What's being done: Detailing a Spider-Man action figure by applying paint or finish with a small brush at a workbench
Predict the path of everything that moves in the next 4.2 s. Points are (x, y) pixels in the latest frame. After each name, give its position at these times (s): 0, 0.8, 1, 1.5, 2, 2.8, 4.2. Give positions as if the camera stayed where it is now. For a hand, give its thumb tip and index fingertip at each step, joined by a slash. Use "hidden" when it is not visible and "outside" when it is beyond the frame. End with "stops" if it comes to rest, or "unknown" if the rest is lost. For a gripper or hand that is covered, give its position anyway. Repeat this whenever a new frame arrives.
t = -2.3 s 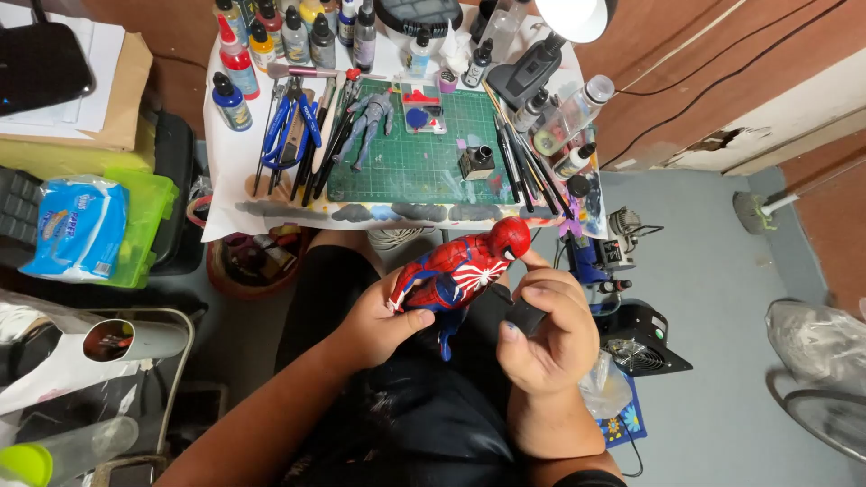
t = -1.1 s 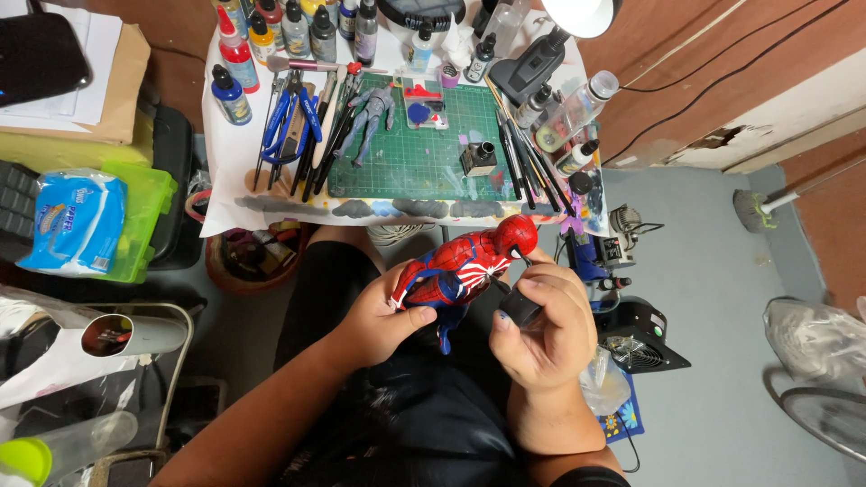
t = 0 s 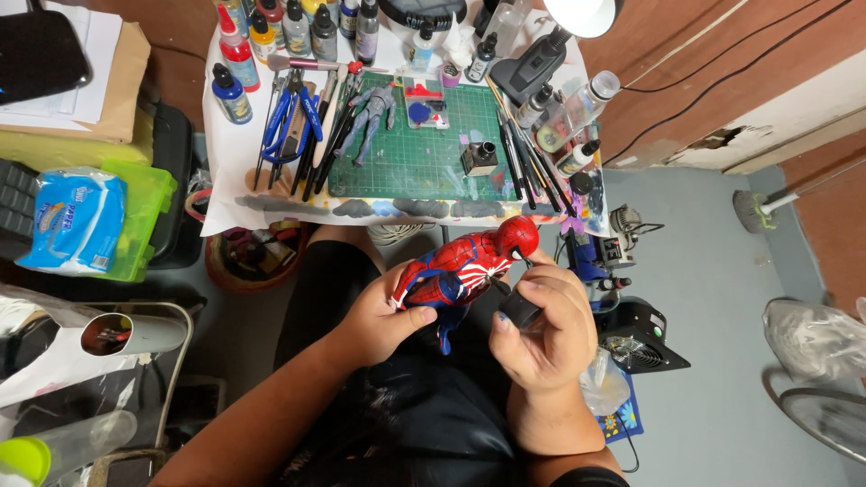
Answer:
right hand: (498, 312)/(523, 286) (497, 313)/(524, 285) (497, 311)/(523, 285) (496, 311)/(522, 283) (496, 312)/(522, 284) (493, 312)/(519, 284) (516, 306)/(535, 277)

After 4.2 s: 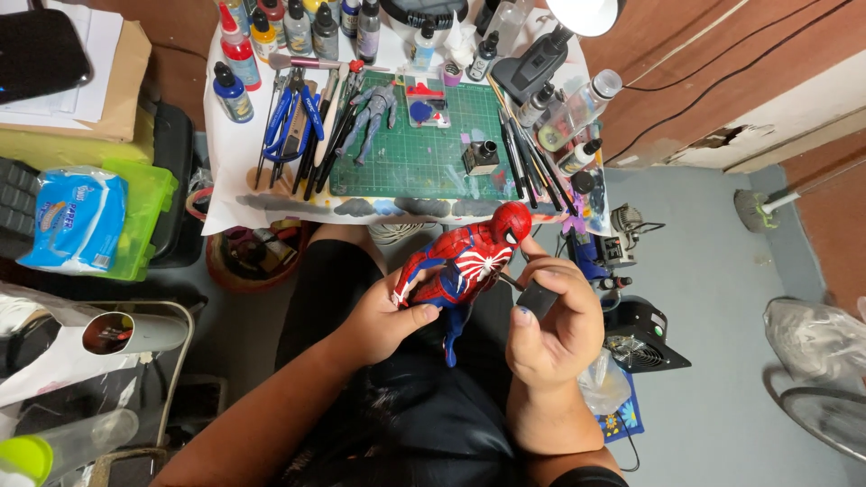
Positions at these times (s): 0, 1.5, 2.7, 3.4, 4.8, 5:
black bottle cap with brush: (534, 299) (515, 294) (516, 295) (517, 297) (517, 283) (514, 281)
left hand: (440, 305)/(446, 270) (441, 306)/(441, 274) (441, 305)/(443, 273) (439, 308)/(440, 277) (436, 303)/(434, 284) (437, 303)/(435, 281)
right hand: (518, 305)/(537, 275) (494, 303)/(519, 275) (496, 302)/(520, 275) (497, 305)/(521, 277) (503, 291)/(520, 262) (500, 290)/(517, 261)

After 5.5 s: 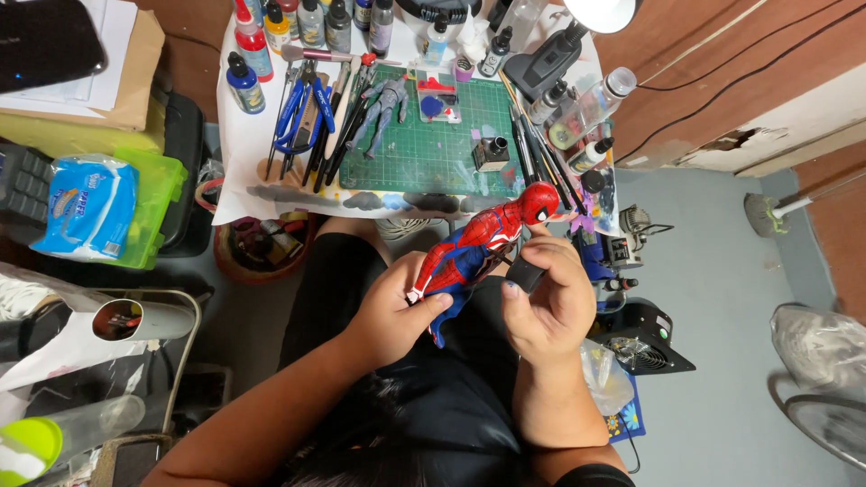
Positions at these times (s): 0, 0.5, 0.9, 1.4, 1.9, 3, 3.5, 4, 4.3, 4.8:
red and blue Spider-Man figure: (470, 250) (469, 251) (470, 251) (470, 251) (469, 251) (454, 264) (462, 274) stops
black bottle cap with brush: (522, 273) (522, 274) (524, 274) (524, 273) (522, 274) (558, 283) (585, 297) (569, 289) (562, 287) (554, 286)
left hand: (445, 295)/(442, 277) (446, 295)/(444, 277) (445, 296)/(444, 276) (444, 296)/(444, 279) (445, 297)/(444, 277) (439, 292)/(455, 271) (447, 299)/(468, 264) (431, 297)/(460, 277) stops
right hand: (506, 282)/(527, 254) (505, 282)/(525, 254) (507, 282)/(527, 253) (507, 283)/(527, 254) (506, 283)/(527, 255) (539, 292)/(556, 260) (570, 306)/(585, 272) (554, 295)/(571, 264) (542, 293)/(561, 264) (531, 291)/(550, 262)

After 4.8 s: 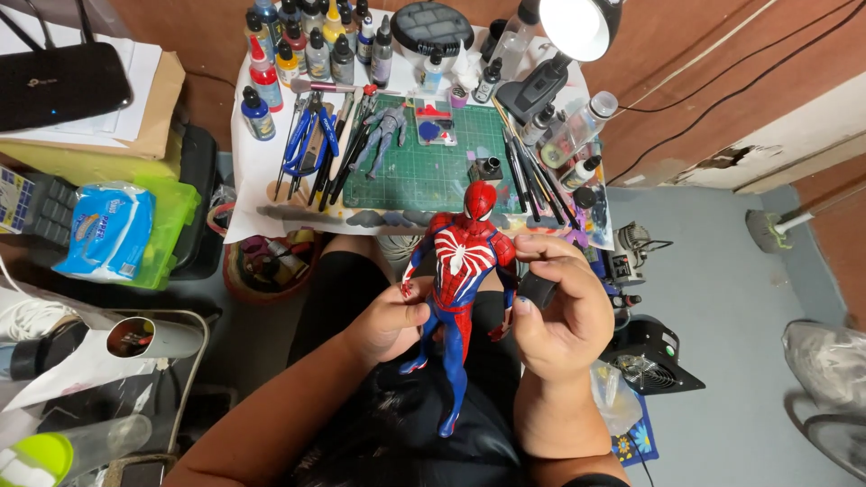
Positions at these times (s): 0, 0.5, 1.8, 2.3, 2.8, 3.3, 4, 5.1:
red and blue Spider-Man figure: (456, 281) (457, 281) (458, 281) (450, 270) (406, 254) (405, 237) (409, 234) (416, 242)
black bottle cap with brush: (536, 288) (535, 286) (537, 285) (580, 280) (517, 165) (500, 158) (508, 156) (527, 152)
left hand: (434, 310)/(458, 291) (434, 309)/(458, 291) (437, 310)/(459, 290) (427, 296)/(455, 274) (393, 285)/(398, 262) (390, 271)/(393, 240) (398, 274)/(386, 225) (395, 280)/(388, 240)
right hand: (515, 293)/(533, 267) (513, 291)/(532, 267) (516, 288)/(534, 266) (565, 288)/(577, 261) (511, 170)/(517, 154) (489, 164)/(493, 148) (494, 162)/(500, 145) (519, 161)/(522, 144)

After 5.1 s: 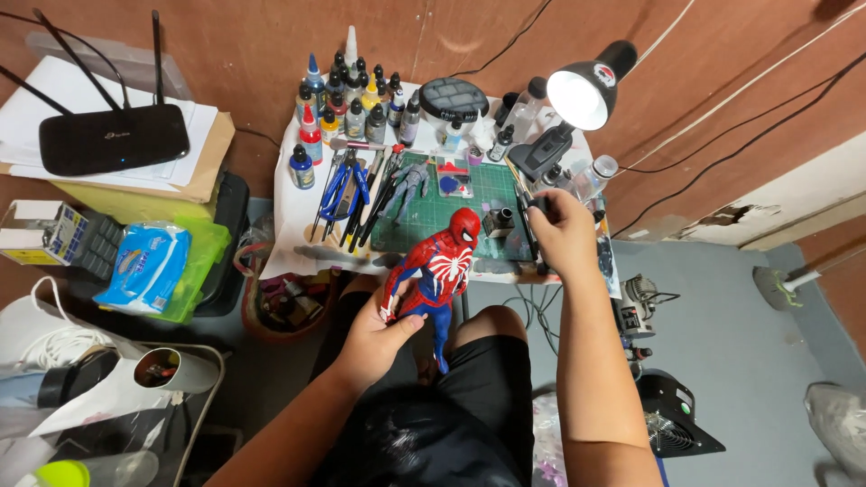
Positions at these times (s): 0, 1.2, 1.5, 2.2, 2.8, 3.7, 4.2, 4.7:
red and blue Spider-Man figure: (438, 281) (457, 317) stops
black bottle cap with brush: (539, 206) (541, 324) (529, 324) (524, 323) stops
left hand: (419, 316)/(413, 280) (438, 344)/(443, 305) (442, 349)/(441, 310) stops
right hand: (531, 213)/(533, 198) (520, 330)/(538, 302) (511, 329)/(529, 305) (508, 326)/(525, 303) (509, 327)/(527, 303) (508, 329)/(526, 304) stops

